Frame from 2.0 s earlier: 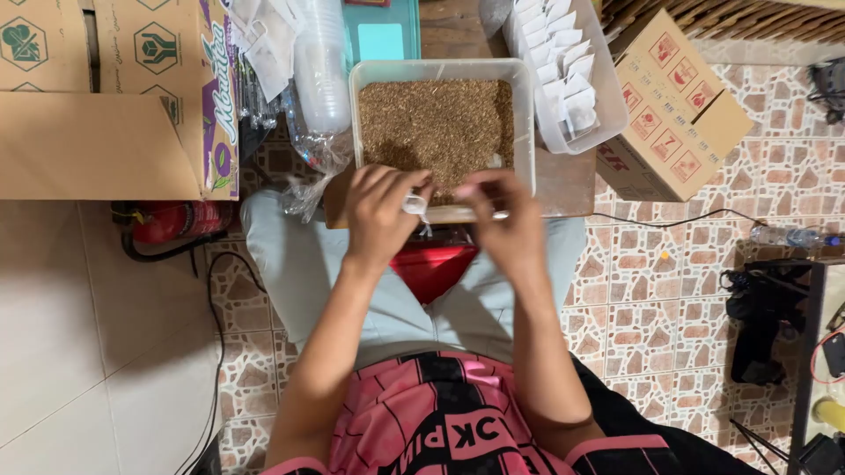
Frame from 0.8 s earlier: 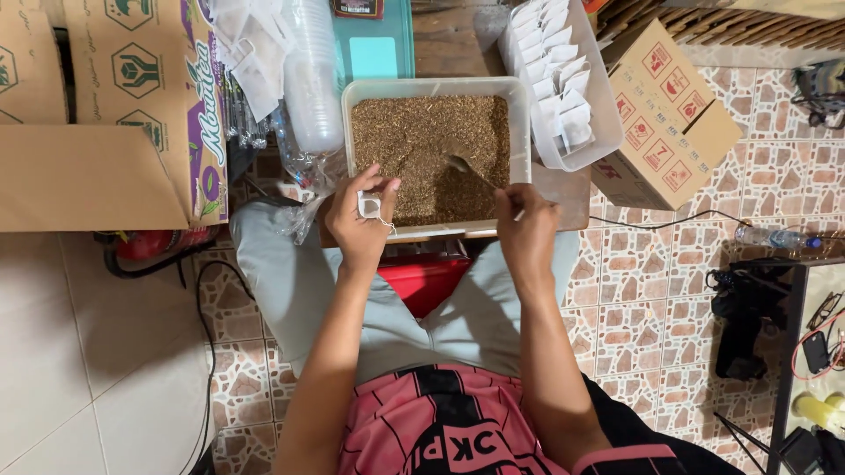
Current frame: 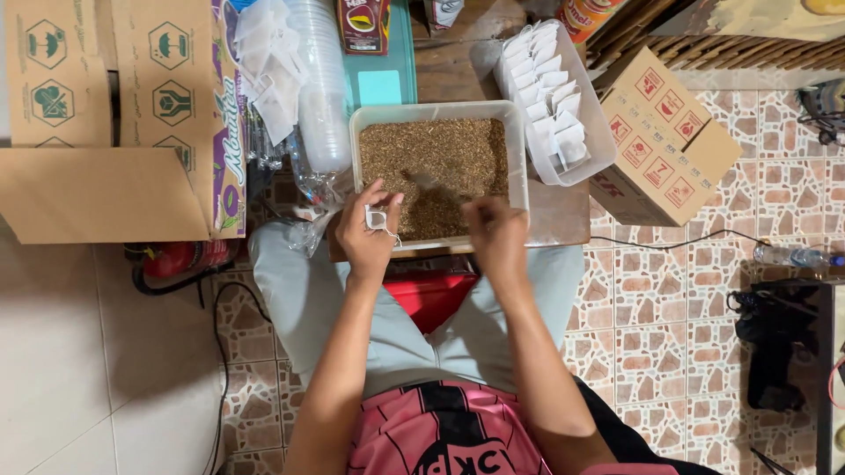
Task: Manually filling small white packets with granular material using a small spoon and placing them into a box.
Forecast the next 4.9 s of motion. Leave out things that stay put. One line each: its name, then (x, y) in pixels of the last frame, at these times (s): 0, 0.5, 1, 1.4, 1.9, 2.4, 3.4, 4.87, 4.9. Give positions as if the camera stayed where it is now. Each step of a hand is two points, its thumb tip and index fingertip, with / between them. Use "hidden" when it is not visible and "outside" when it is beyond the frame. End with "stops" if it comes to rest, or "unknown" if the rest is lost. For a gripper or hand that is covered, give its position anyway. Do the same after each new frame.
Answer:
small white drawstring packet: (376, 219) (378, 220) (380, 219) (380, 219) (379, 218) (396, 217) (402, 214) (419, 205) (418, 205)
small metal spoon: (446, 191) (506, 160) (443, 199) (436, 173) (468, 204) (465, 202) (467, 198) stops
left hand: (398, 196)/(380, 180) (399, 195)/(383, 180) (398, 196)/(383, 180) (398, 197)/(382, 179) (400, 195)/(385, 180) (411, 199)/(400, 182) (418, 202)/(399, 178) (422, 220)/(421, 151) (422, 219)/(421, 151)
right hand: (459, 210)/(465, 212) (519, 175)/(522, 179) (453, 212)/(460, 216) (444, 192)/(441, 195) (475, 222)/(475, 224) (475, 208)/(478, 210) (509, 197)/(500, 200) (492, 185)/(487, 191) (493, 185)/(487, 190)

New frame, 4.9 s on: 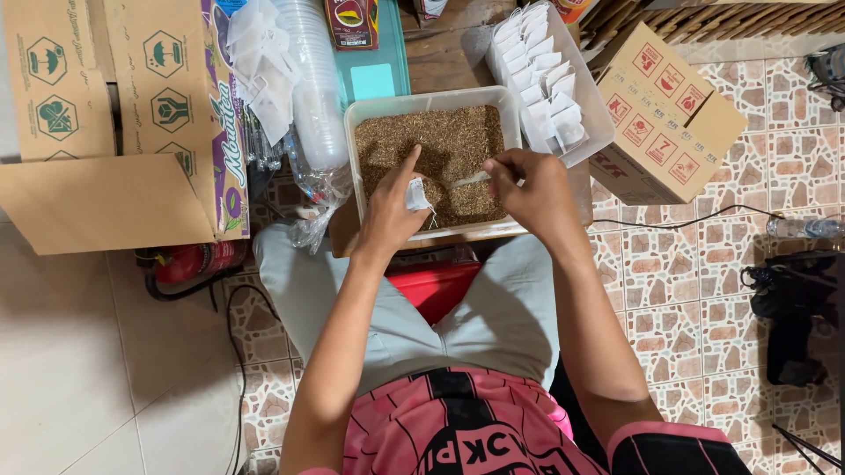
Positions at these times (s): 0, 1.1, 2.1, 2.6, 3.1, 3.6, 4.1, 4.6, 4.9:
small white drawstring packet: (417, 195) (409, 194) (393, 192) (394, 192) (395, 192) (401, 193) (403, 193) (385, 192) (385, 194)
small metal spoon: (467, 179) (440, 185) (473, 179) (450, 187) (463, 176) (470, 172) (428, 188) (457, 175) (436, 184)
left hand: (422, 209)/(417, 141) (425, 200)/(406, 143) (419, 186)/(379, 145) (420, 187)/(380, 143) (419, 186)/(382, 143) (418, 193)/(386, 143) (417, 200)/(389, 142) (408, 179)/(362, 143) (408, 179)/(357, 144)
right hand: (489, 169)/(484, 175) (456, 170)/(456, 176) (495, 175)/(490, 180) (467, 182)/(459, 188) (490, 167)/(481, 177) (516, 158)/(500, 167) (442, 179)/(435, 185) (489, 163)/(481, 169) (456, 171)/(450, 180)

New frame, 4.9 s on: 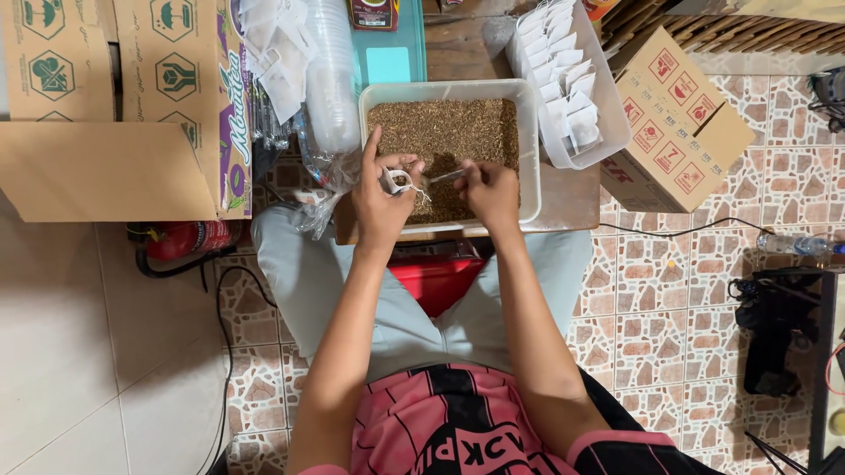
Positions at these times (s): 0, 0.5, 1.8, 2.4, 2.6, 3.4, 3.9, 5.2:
small white drawstring packet: (397, 182) (406, 179) (414, 181) (414, 181) (431, 182) (462, 166) (456, 172) (453, 180)
small metal spoon: (446, 175) (488, 164) (470, 170) (488, 181) (470, 175) (470, 175) hidden hidden
left hand: (421, 168)/(373, 128) (429, 172)/(387, 126) (421, 192)/(392, 124) (434, 179)/(395, 123) (455, 180)/(405, 124) (433, 171)/(428, 141) (444, 172)/(447, 168) (442, 182)/(442, 180)
right hand: (469, 163)/(461, 172) (538, 152)/(522, 159) (518, 160)/(502, 165) (515, 182)/(534, 173) (447, 203)/(464, 191) (476, 165)/(479, 168) (477, 174)/(475, 178) (469, 179)/(466, 188)

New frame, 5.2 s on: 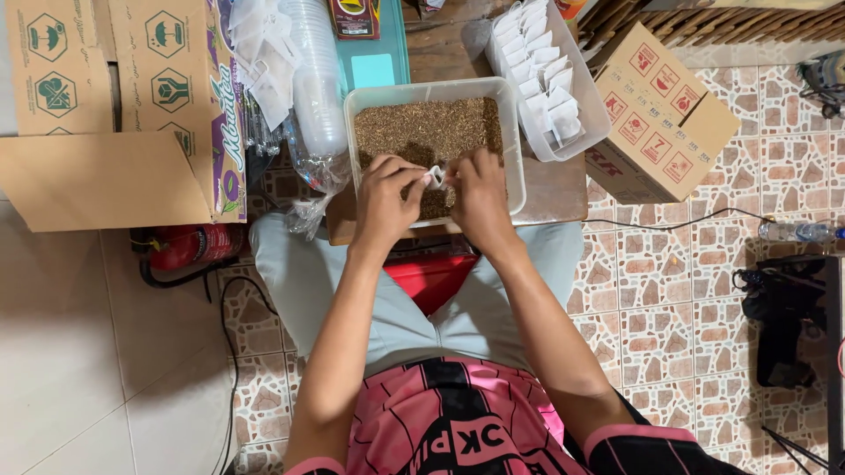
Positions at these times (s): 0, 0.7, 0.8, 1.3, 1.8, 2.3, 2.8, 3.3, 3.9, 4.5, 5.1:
small white drawstring packet: (437, 177) (437, 179) (433, 179) (439, 178) (436, 178) (437, 177) (434, 180) (430, 184) (431, 176) (403, 157) (395, 164)
left hand: (426, 179)/(426, 177) (424, 186)/(419, 168) (432, 187)/(425, 154) (433, 181)/(433, 180) (427, 173)/(431, 171) (432, 176)/(436, 162) (427, 171)/(431, 162) (424, 168)/(430, 161) (443, 185)/(428, 169) (393, 162)/(399, 151) (390, 163)/(387, 161)
right hand: (453, 176)/(450, 184) (452, 178)/(454, 181) (452, 178)/(454, 182) (454, 181)/(456, 183) (440, 184)/(446, 166) (443, 177)/(444, 176) (446, 176)/(453, 173) (437, 181)/(447, 167) (445, 170)/(454, 159) (484, 189)/(488, 182) (488, 183)/(489, 177)

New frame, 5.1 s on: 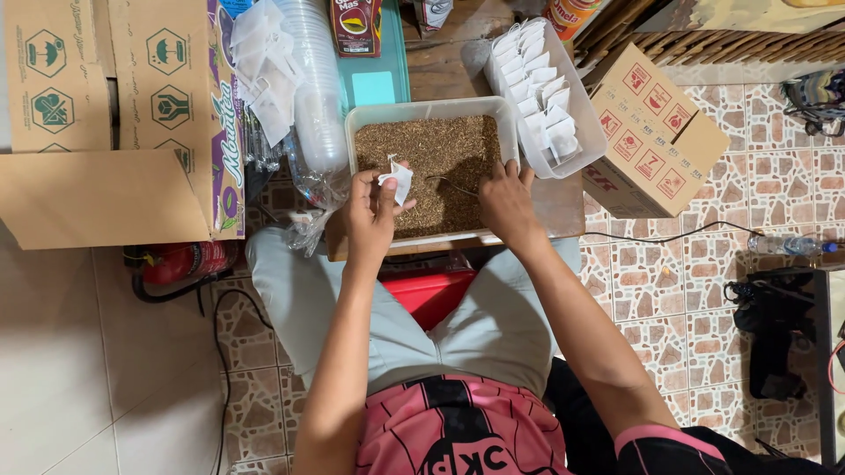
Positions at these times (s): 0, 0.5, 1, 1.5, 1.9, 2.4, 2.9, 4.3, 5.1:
small white drawstring packet: (397, 182) (408, 183) (414, 190) (408, 180) (404, 179) (411, 184) (406, 180) (409, 191) (410, 191)
small metal spoon: (461, 189) (458, 181) (444, 189) (481, 183) stops
left hand: (392, 182)/(389, 179) (411, 192)/(391, 183) (423, 203)/(396, 166) (417, 198)/(403, 166) (407, 195)/(400, 174) (411, 197)/(407, 179) (405, 190)/(409, 176) (413, 196)/(413, 173) (411, 198)/(412, 180)
right hand: (488, 200)/(488, 193) (475, 179)/(477, 178) (463, 186)/(456, 180) (519, 185)/(513, 174) (533, 185)/(526, 171) (536, 186)/(526, 171) (535, 190)/(524, 175) (534, 189)/(528, 174) (539, 180)/(535, 160)

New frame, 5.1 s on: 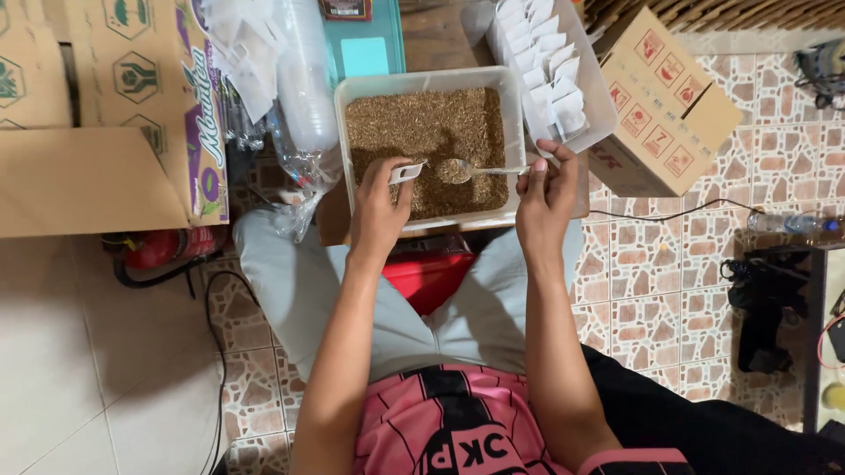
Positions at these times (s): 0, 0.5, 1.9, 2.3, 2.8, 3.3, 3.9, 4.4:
small white drawstring packet: (405, 173) (407, 177) (396, 170) (374, 161) (395, 166) (431, 179) (428, 187) (436, 193)
small metal spoon: (485, 170) (465, 173) (462, 177) (486, 191) (486, 189) (483, 192) hidden hidden
left hand: (406, 180)/(407, 160) (405, 182)/(411, 154) (400, 176)/(400, 147) (403, 160)/(393, 144) (415, 167)/(411, 147) (440, 197)/(423, 148) (419, 186)/(418, 181) (422, 190)/(423, 188)
right hand: (545, 162)/(541, 140) (519, 164)/(518, 140) (506, 174)/(498, 169) (519, 186)/(515, 184) (533, 177)/(534, 177) (451, 174)/(449, 171) (447, 187)/(444, 190) (459, 182)/(460, 187)

